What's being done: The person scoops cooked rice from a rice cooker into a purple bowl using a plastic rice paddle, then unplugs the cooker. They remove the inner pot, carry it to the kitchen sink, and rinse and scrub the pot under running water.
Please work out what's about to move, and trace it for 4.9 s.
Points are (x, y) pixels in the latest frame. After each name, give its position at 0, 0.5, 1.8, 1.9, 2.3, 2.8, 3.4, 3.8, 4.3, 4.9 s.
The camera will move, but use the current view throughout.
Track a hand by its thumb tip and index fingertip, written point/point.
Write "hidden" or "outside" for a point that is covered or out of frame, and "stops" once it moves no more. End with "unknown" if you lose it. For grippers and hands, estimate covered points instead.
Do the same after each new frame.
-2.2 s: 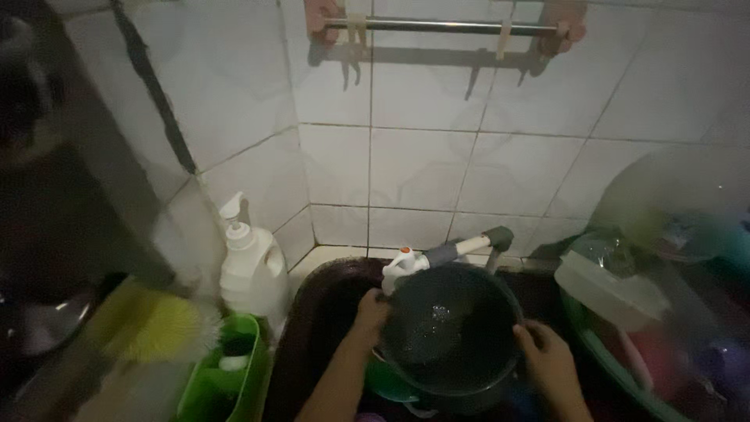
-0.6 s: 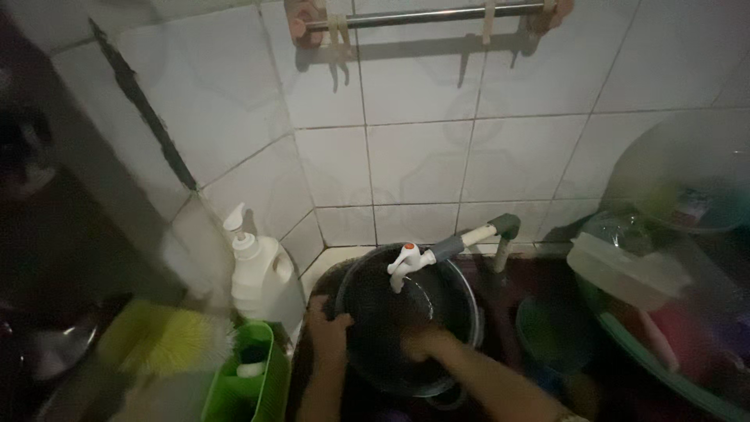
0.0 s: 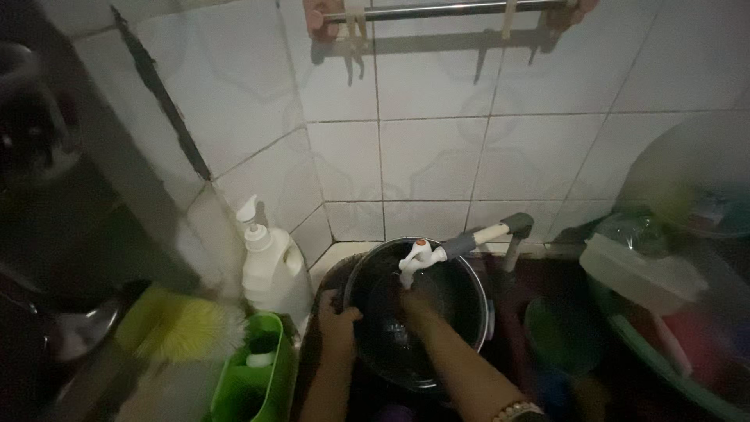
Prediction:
dark gray inner pot: (412, 313) (411, 315) (397, 316) (387, 318) (369, 358) (366, 349) (389, 395) (409, 365) (481, 323) (379, 345)
left hand: (359, 313)/(344, 291) (357, 307)/(341, 286) (348, 311)/(337, 291) (348, 316)/(335, 295) (350, 349)/(345, 321) (395, 396)/(402, 373) (349, 400)/(327, 368) (352, 357)/(336, 344) (428, 286)/(420, 289) (337, 308)/(323, 287)
right hand: (394, 301)/(399, 292) (377, 327)/(364, 328) (403, 288)/(395, 291) (409, 288)/(401, 290) (418, 320)/(421, 292) (429, 342)/(424, 326) (435, 355)/(434, 355) (469, 338)/(470, 342) (541, 318)/(549, 311) (436, 356)/(429, 351)

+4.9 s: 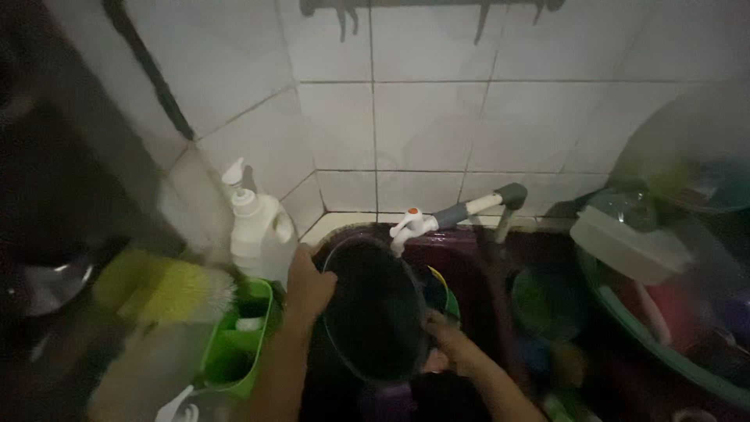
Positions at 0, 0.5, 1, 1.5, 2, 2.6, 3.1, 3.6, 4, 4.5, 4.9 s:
dark gray inner pot: (370, 309) (387, 295) (393, 265) (362, 256) (348, 240) (347, 215) (346, 216) (371, 307) (414, 351) (431, 363) (430, 365)
left hand: (329, 272)/(315, 252) (333, 283)/(320, 266) (344, 255)/(336, 239) (344, 249)/(340, 233) (351, 255)/(356, 236) (354, 234)/(355, 216) (337, 227)/(329, 204) (317, 308)/(299, 305) (354, 351)/(334, 336) (375, 361)/(357, 342) (380, 363)/(363, 341)
right hand: (425, 320)/(419, 317) (389, 276)/(387, 271) (389, 291)/(385, 294) (398, 268)/(396, 264) (388, 258)/(380, 261) (384, 237)/(390, 226) (393, 264)/(397, 218) (526, 304)/(527, 290) (534, 305)/(540, 290) (549, 301)/(563, 282) (535, 289)/(531, 287)

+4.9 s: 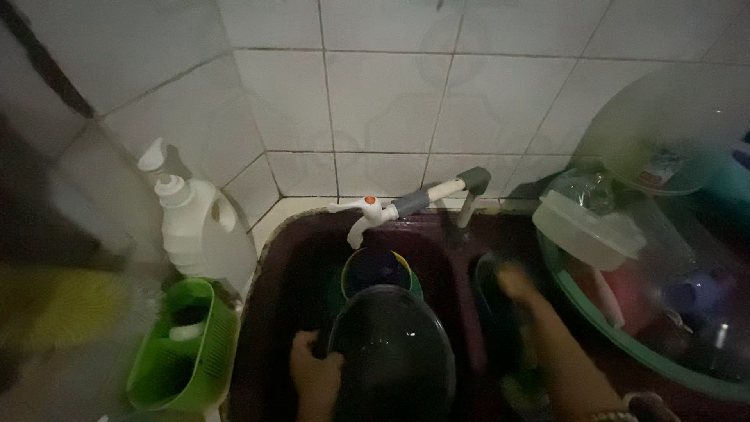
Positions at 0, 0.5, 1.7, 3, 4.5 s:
green dish sponge: (492, 279) (500, 289) hidden (494, 276) (488, 299)
left hand: (337, 356)/(320, 334) (348, 357)/(330, 331) (477, 288)/(485, 270) (487, 273)/(501, 261) (486, 297)/(486, 286)
right hand: (495, 269)/(493, 267) (495, 278)/(496, 281) (507, 287)/(518, 268) (503, 273)/(505, 274) (393, 251)/(394, 251)

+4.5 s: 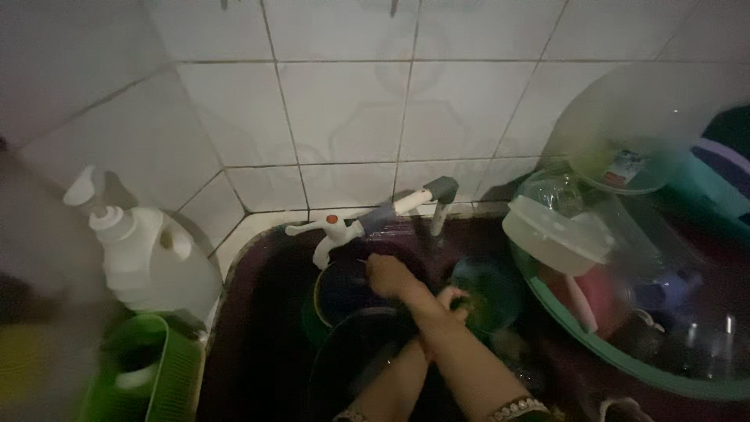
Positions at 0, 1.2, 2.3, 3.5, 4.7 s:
dark gray inner pot: (369, 366) (385, 373) (387, 378) (392, 371) (394, 378)
green dish sponge: (471, 309) (469, 289) (433, 308) (377, 344) (389, 387)
left hand: (468, 308)/(468, 295) (378, 322)/(379, 292) (328, 365)/(306, 329) (319, 371)/(328, 330) (328, 368)/(328, 328)
right hand: (371, 267)/(372, 266) (475, 285)/(475, 287) (434, 306)/(426, 295) (373, 363)/(377, 359) (371, 386)/(371, 379)

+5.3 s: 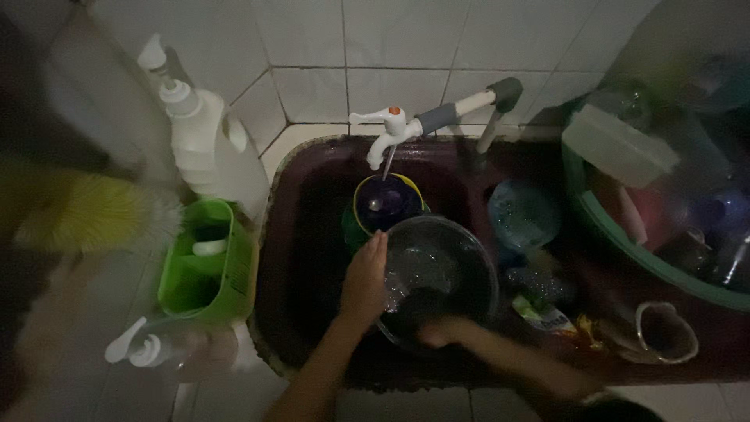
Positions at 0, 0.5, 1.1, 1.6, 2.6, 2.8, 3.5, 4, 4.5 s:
green dish sponge: (420, 316) (441, 281) (397, 243) (425, 234) (397, 303) (400, 265) (395, 247) (466, 285) (454, 239)
left hand: (384, 274)/(382, 231) (376, 269)/(381, 232) (370, 272)/(381, 234) (376, 277)/(385, 230) (374, 277)/(382, 236) (374, 267)/(389, 233) (374, 245)/(384, 237) (378, 261)/(391, 230) (373, 261)/(391, 233)
right hand: (411, 321)/(400, 312) (432, 306)/(432, 292) (394, 250)/(400, 240) (441, 263)/(430, 251) (401, 319)/(398, 311) (397, 289)/(400, 276) (382, 244)/(390, 248) (459, 300)/(453, 290) (453, 264)/(452, 258)

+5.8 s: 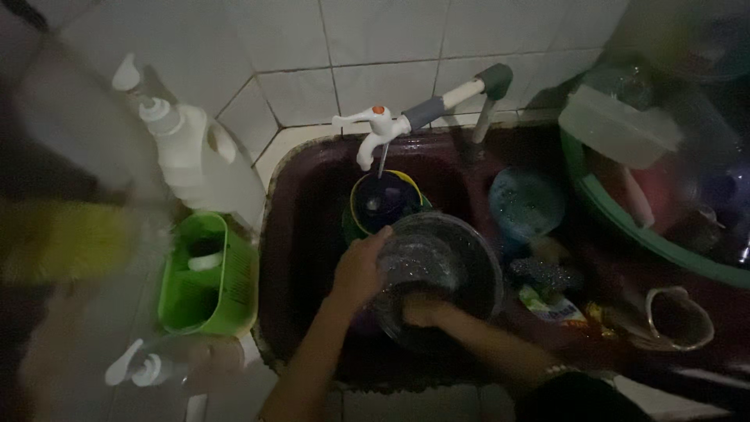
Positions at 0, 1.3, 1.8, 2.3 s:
green dish sponge: (405, 305) (420, 231) (408, 311) (412, 298)
right hand: (413, 311)/(410, 301) (423, 252)/(416, 245) (401, 301)/(391, 286) (417, 303)/(417, 288)

